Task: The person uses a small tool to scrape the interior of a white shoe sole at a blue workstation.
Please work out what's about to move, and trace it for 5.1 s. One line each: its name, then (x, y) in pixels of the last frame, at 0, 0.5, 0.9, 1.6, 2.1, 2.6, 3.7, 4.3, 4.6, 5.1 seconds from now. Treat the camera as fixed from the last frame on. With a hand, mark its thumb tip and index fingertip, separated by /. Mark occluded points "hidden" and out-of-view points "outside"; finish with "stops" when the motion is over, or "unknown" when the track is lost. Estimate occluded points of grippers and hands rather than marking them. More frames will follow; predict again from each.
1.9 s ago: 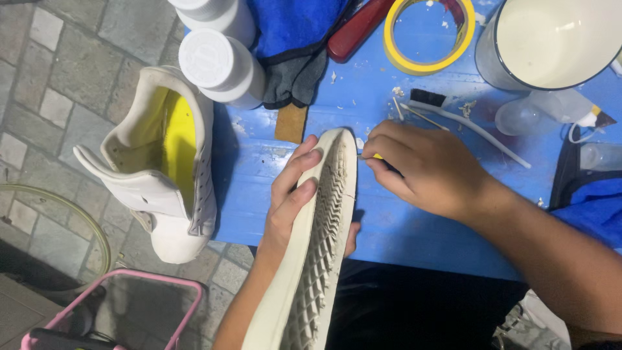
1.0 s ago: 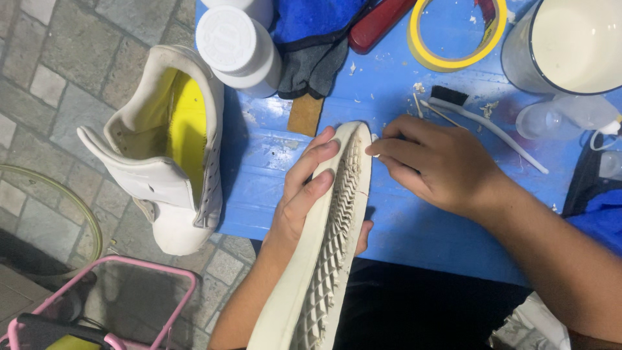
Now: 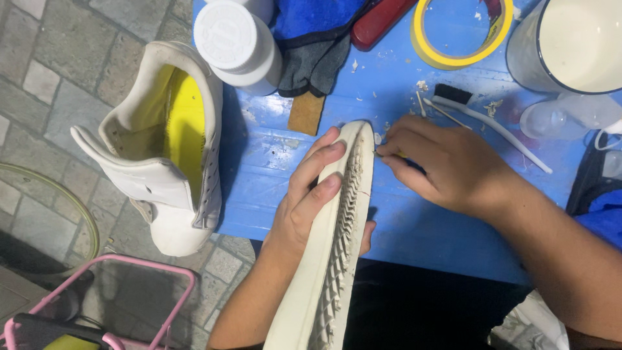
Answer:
white rubber shoe sole: (328, 249) (327, 248) (325, 247) (318, 246) (325, 246) (317, 243) (313, 242) (328, 241) (323, 241) (316, 242)
small yellow craft knife: (391, 154) (388, 152) (391, 154) (384, 153) (385, 143) (388, 151) (385, 146) (389, 137) (390, 146) (384, 146)
left hand: (379, 221)/(336, 178) (379, 220)/(336, 178) (379, 219)/(332, 175) (378, 223)/(329, 170) (378, 219)/(334, 173) (379, 220)/(327, 166) (378, 218)/(324, 162) (377, 214)/(336, 172) (376, 214)/(333, 167) (377, 219)/(328, 162)
right hand: (387, 165)/(389, 154) (386, 162)/(375, 142) (388, 167)/(376, 147) (387, 159)/(379, 150) (392, 144)/(384, 129) (391, 162)/(380, 141) (387, 150)/(380, 142) (397, 138)/(388, 127) (390, 155)/(381, 138) (391, 155)/(382, 142)

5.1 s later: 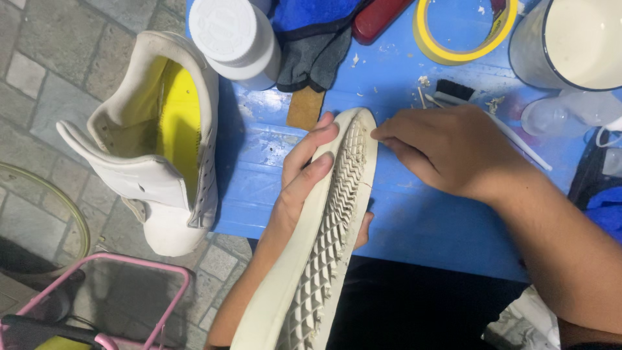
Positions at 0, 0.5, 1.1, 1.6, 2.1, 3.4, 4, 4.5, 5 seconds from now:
small yellow craft knife: (385, 140) (386, 138) (387, 139) (386, 138) (387, 127) (392, 136) (388, 135) (388, 127) (394, 178)
left hand: (378, 215)/(330, 156) (381, 217)/(335, 162) (382, 214)/(336, 160) (378, 213)/(334, 162) (382, 213)/(341, 166) (384, 211)/(338, 160) stops
right hand: (392, 149)/(383, 136) (390, 141)/(383, 132) (390, 151)/(382, 135) (391, 146)/(382, 135) (390, 130)/(384, 120) (392, 147)/(380, 130) (389, 146)/(380, 130) (392, 128)/(386, 114) (390, 191)/(375, 179)

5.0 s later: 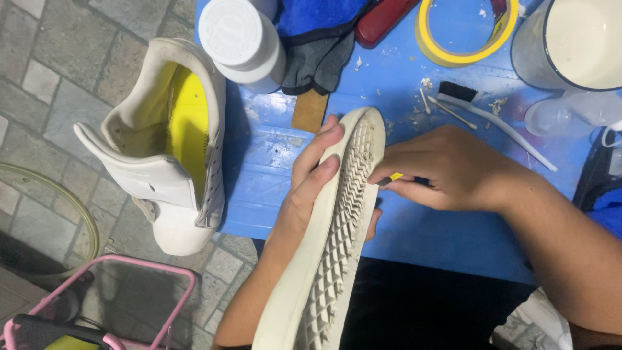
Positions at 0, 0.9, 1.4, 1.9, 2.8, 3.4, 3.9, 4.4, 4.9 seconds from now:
white rubber shoe sole: (327, 237) (338, 237) (337, 235) (327, 237) (344, 208) (345, 206) (348, 216) (395, 147) (390, 91)
small yellow craft knife: (395, 177) (409, 144) (426, 132) (420, 124) hidden hidden (426, 139) (495, 154) (430, 140)
left hand: (384, 209)/(336, 157) (308, 241)/(308, 194) (302, 323)/(292, 291) outside/(292, 321) (366, 252)/(309, 184) (368, 254)/(312, 183) (322, 203)/(306, 158) (384, 147)/(405, 110) (369, 61)/(416, 29)
right hand: (392, 190)/(376, 179) (379, 155)/(396, 136) (391, 133)/(398, 106) (408, 124)/(419, 108) (383, 113)/(383, 104) (388, 106)/(376, 103) (428, 150)/(435, 139) (502, 160)/(489, 154) (430, 153)/(441, 141)

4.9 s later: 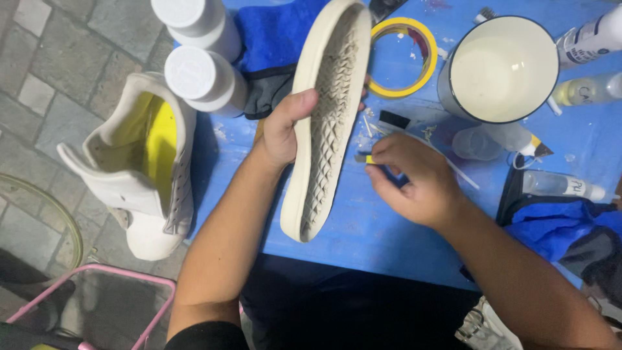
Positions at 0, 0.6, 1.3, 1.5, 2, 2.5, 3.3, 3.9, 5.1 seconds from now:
white rubber shoe sole: (327, 119) (326, 122) (327, 117) (332, 115) (341, 121) (345, 122) (345, 118) (345, 118) (349, 122)
small yellow craft knife: (370, 159) (356, 160) (356, 158) (361, 151) (375, 154) (376, 154) (388, 144) stops
left hand: (308, 95)/(355, 69) (319, 109)/(344, 68) (324, 108)/(335, 54) (329, 109)/(338, 53) (337, 114)/(348, 56) (338, 113)/(349, 58) (340, 111)/(353, 61) (338, 112)/(353, 62) (342, 116)/(358, 70)
right hand: (371, 170)/(378, 161) (360, 165)/(348, 148) (357, 161)/(348, 149) (363, 153)/(356, 138) (371, 157)/(374, 148) (371, 154)/(372, 143) (379, 143)/(374, 130) (379, 135)/(375, 128) (379, 139)/(376, 136)

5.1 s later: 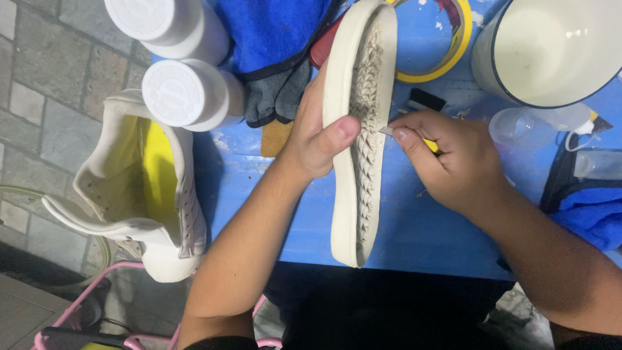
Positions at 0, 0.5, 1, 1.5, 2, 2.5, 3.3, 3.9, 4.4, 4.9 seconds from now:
small yellow craft knife: (409, 138) (408, 138) (409, 138) (412, 134) (408, 136) (399, 131) (403, 132) (399, 152) (404, 146) (397, 136)
left hand: (351, 127)/(365, 49) (350, 126)/(367, 51) (352, 127)/(367, 52) (351, 124)/(369, 61) (355, 125)/(380, 73) (349, 123)/(376, 73) (364, 126)/(367, 47) (363, 131)/(365, 47) stops
right hand: (397, 134)/(392, 128) (394, 137)/(390, 129) (394, 136)/(391, 125) (399, 129)/(395, 120) (396, 135)/(392, 126) (397, 138)/(397, 123) (391, 134)/(392, 125) (381, 136)/(396, 142) (383, 146)/(399, 145) (397, 133)/(397, 132)

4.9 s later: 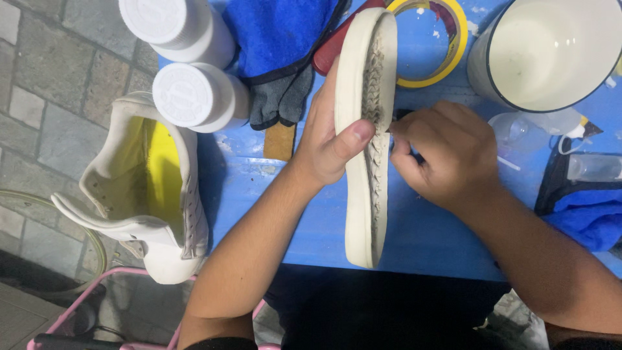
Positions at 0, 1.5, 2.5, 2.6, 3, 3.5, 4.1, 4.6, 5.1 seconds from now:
small yellow craft knife: (398, 138) (403, 142) (394, 153) (396, 149) (405, 154) (394, 152) (399, 156) (400, 154) (393, 151)
left hand: (365, 130)/(367, 49) (359, 135)/(361, 49) (361, 133)/(362, 50) (361, 132)/(362, 50) (360, 130)/(361, 50) (359, 128)/(362, 56) (358, 128)/(362, 56) (361, 125)/(364, 57) (362, 124)/(368, 62)
right hand: (398, 135)/(399, 134) (401, 146)/(399, 134) (399, 153)/(387, 141) (401, 149)/(389, 138) (403, 157)/(405, 149) (399, 154)/(399, 149) stops

